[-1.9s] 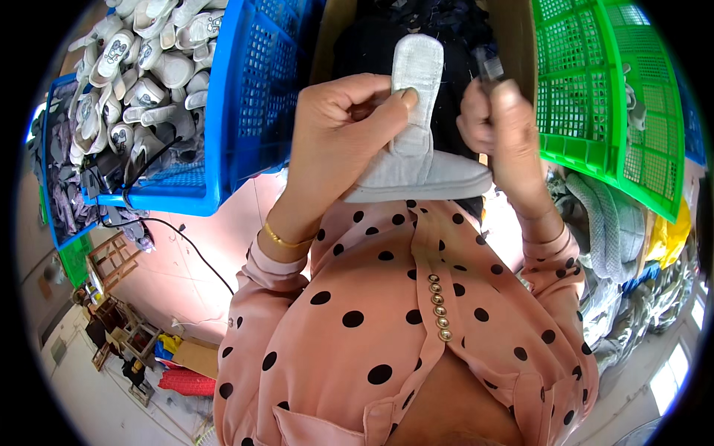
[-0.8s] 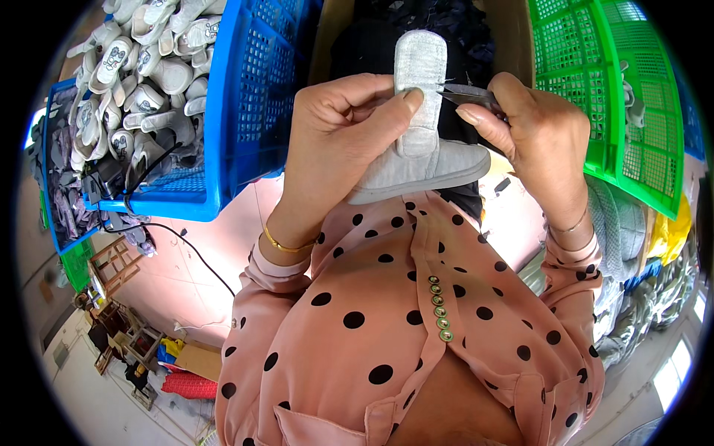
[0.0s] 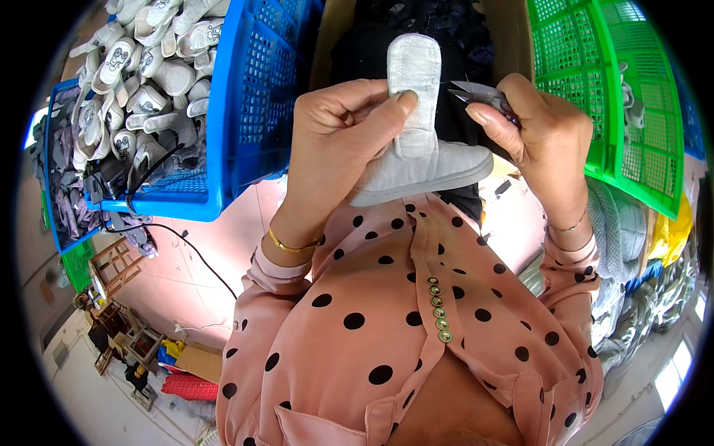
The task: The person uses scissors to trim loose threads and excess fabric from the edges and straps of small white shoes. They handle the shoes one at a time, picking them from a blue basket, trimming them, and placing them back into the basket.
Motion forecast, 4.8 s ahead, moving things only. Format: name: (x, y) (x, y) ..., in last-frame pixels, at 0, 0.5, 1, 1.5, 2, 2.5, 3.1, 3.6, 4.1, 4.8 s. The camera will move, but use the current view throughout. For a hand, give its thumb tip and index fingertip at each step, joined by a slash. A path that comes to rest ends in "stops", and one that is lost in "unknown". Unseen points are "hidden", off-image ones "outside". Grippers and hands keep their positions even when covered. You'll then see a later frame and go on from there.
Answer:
small white shoe with strap and tractor print: (419, 163) (422, 167) (424, 173) (423, 155) (418, 143) (411, 152) (418, 167) (422, 183) (417, 180) (418, 177)
metal thread snips: (486, 97) (474, 96) (470, 99) (531, 36) (480, 63) (470, 62) (447, 104) (438, 126) (431, 136) (421, 150)
left hand: (408, 104)/(418, 94) (414, 105)/(421, 94) (414, 110)/(422, 97) (418, 102)/(424, 96) (414, 79)/(420, 101) (408, 88)/(414, 107) (406, 115)/(397, 106) (403, 163)/(412, 152) (400, 146)/(398, 144) (398, 144)/(394, 141)
right hand: (461, 114)/(516, 119) (458, 111)/(516, 116) (458, 109)/(511, 116) (503, 43)/(520, 29) (451, 58)/(449, 56) (451, 81)/(438, 98) (427, 120)/(425, 135) (426, 141)/(433, 153) (428, 132)/(437, 147) (420, 161)/(447, 156)

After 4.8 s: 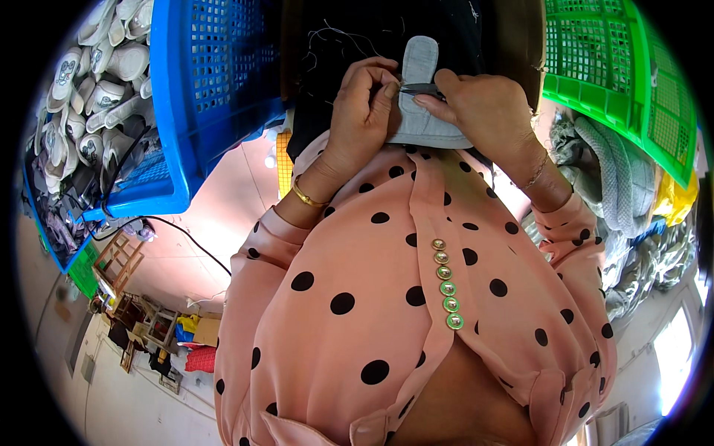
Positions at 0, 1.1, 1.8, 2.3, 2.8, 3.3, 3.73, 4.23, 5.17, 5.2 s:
small white shoe with strap and tractor print: (422, 120) (413, 119) (419, 117) (408, 57) (410, 39) (408, 38) (402, 40) (385, 23) (421, 125) (421, 126)
metal thread snips: (424, 89) (438, 63) (447, 40) (475, 60) (466, 49) (463, 47) (473, 56) outside (488, 69) (487, 71)
left hand: (395, 83)/(389, 80) (335, 56)/(327, 42) (416, 97)/(408, 83) (395, 61)/(376, 43) (404, 60)/(379, 39) (405, 62)/(383, 46) (396, 57)/(377, 37) (395, 70)/(380, 48) (393, 101)/(392, 95) (391, 104)/(391, 99)
right hand: (423, 102)/(455, 95) (425, 74)/(432, 96) (428, 49)/(428, 56) (460, 83)/(516, 82) (468, 68)/(521, 71) (471, 65)/(518, 66) (443, 63)/(462, 6) outside (477, 80)/(472, 53) (477, 78)/(474, 52)

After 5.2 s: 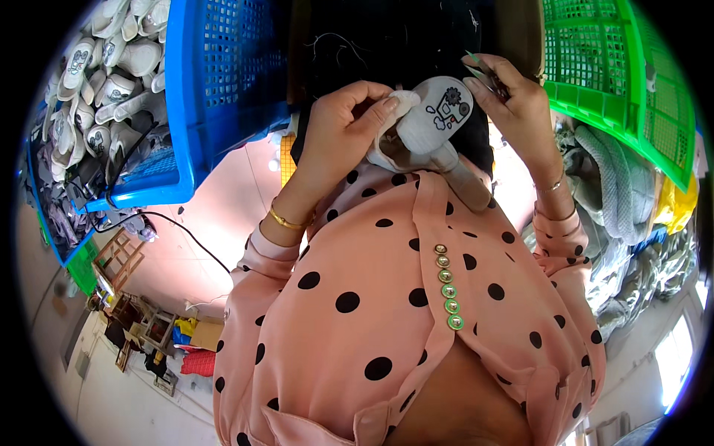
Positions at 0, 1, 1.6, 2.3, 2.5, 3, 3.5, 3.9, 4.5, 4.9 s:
small white shoe with strap and tractor print: (422, 127) (414, 126) (413, 126) (408, 126) (406, 127) (406, 129) (411, 127) (413, 122) (416, 120) (407, 97)
metal thread snips: (486, 76) (459, 87) (427, 81) (429, 98) (418, 97) (416, 98) (427, 63) (446, 39) (459, 54) (473, 80)
left hand: (394, 105)/(394, 101) (393, 100)/(399, 101) (394, 103)/(399, 101) (382, 97)/(389, 94) (379, 98)/(388, 96) (381, 100)/(388, 97) (385, 101)/(393, 98) (388, 107)/(393, 99) (389, 107)/(394, 98) (387, 115)/(388, 101)
right hand: (476, 83)/(474, 57) (435, 91)/(434, 64) (413, 89)/(419, 82) (425, 114)/(446, 91) (417, 111)/(438, 93) (415, 111)/(441, 95) (420, 86)/(432, 76) (422, 63)/(442, 45) (428, 70)/(443, 50) (437, 74)/(450, 84)

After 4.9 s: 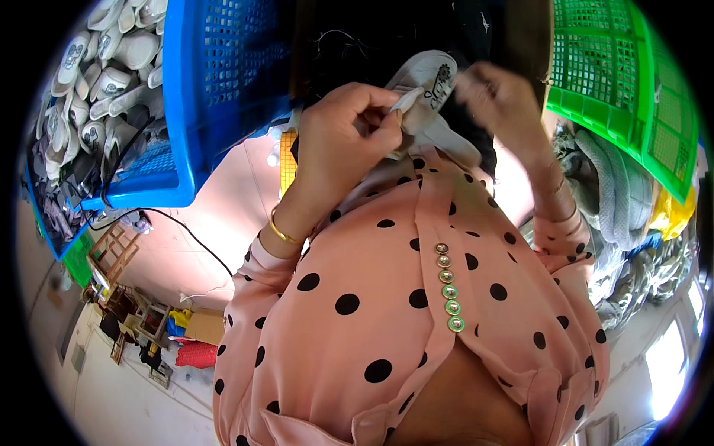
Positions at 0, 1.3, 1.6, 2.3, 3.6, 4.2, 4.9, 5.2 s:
small white shoe with strap and tractor print: (417, 103) (425, 114) (421, 114) (428, 110) (443, 72) (450, 99) (434, 135) (432, 132)
metal thread snips: (484, 87) (447, 105) (444, 96) (464, 134) (506, 87) (517, 98) (478, 83) (498, 86)
left hand: (396, 120)/(397, 105) (415, 96)/(414, 101) (402, 89)/(403, 95) (420, 150)/(386, 70) (443, 132)/(438, 68) (437, 147)/(432, 124) (440, 109)/(440, 95) (444, 99)/(445, 88)
right hand: (449, 80)/(459, 89) (448, 118)/(476, 103) (442, 116)/(463, 95) (466, 119)/(453, 101) (474, 87)/(477, 92) (488, 95)/(496, 88) (468, 93)/(477, 99) (490, 99)/(519, 93)

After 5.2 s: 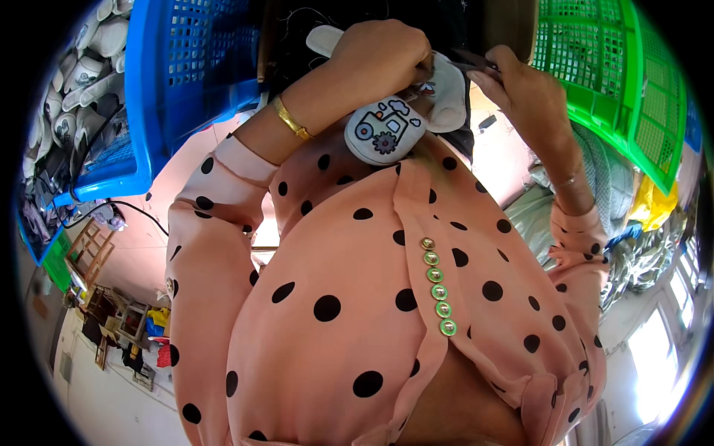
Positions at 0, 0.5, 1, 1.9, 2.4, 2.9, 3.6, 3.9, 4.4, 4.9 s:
small white shoe with strap and tractor print: (406, 111) (411, 110) (418, 111) (417, 116) (416, 111) (414, 85) (412, 76) stops
metal thread snips: (477, 64) (454, 69) (449, 67) (446, 65) (450, 84) (481, 101) (464, 75) (467, 70) (455, 87) (444, 87)
left hand: (419, 76)/(420, 66) (422, 69)/(418, 66) (421, 74)/(415, 71) (421, 80)/(421, 77) (367, 45)/(365, 12) (382, 56)/(371, 57) (380, 90)/(393, 76) (398, 111)/(410, 92) (413, 117)/(421, 94) (415, 118)/(423, 98)
right hand: (468, 76)/(499, 71) (478, 76)/(488, 76) (490, 74)/(488, 80) (482, 85)/(476, 86) (456, 94)/(483, 82) (449, 112)/(460, 95) (442, 78)/(444, 74) (446, 77)/(445, 81) (452, 100)/(489, 100) (448, 99)/(480, 98)

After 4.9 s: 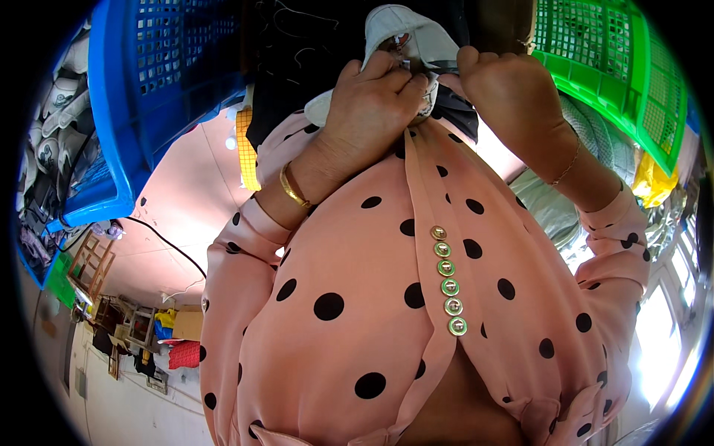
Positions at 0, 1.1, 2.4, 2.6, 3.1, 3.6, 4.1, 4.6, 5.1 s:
small white shoe with strap and tractor print: (411, 56) (408, 55) (397, 67) (396, 68) (393, 45) (380, 41) (384, 38) (395, 26) (387, 19)
metal thread snips: (445, 68) (433, 68) (446, 65) (455, 57) (443, 82) (441, 47) (453, 45) (463, 22) (446, 59)
left hand: (415, 102)/(422, 81) (419, 105)/(423, 83) (393, 104)/(395, 76) (383, 101)/(387, 71) (392, 105)/(415, 82) (365, 82)/(376, 62) (373, 72)/(375, 56) (384, 50)/(387, 39) (386, 69)/(369, 38)
right hand: (449, 80)/(484, 79) (471, 73)/(476, 79) (423, 74)/(419, 71) (426, 69)/(421, 63) (409, 85)/(427, 78) (417, 56)/(428, 41) (422, 49)/(431, 35) (431, 35)/(435, 27) (438, 53)/(432, 33)

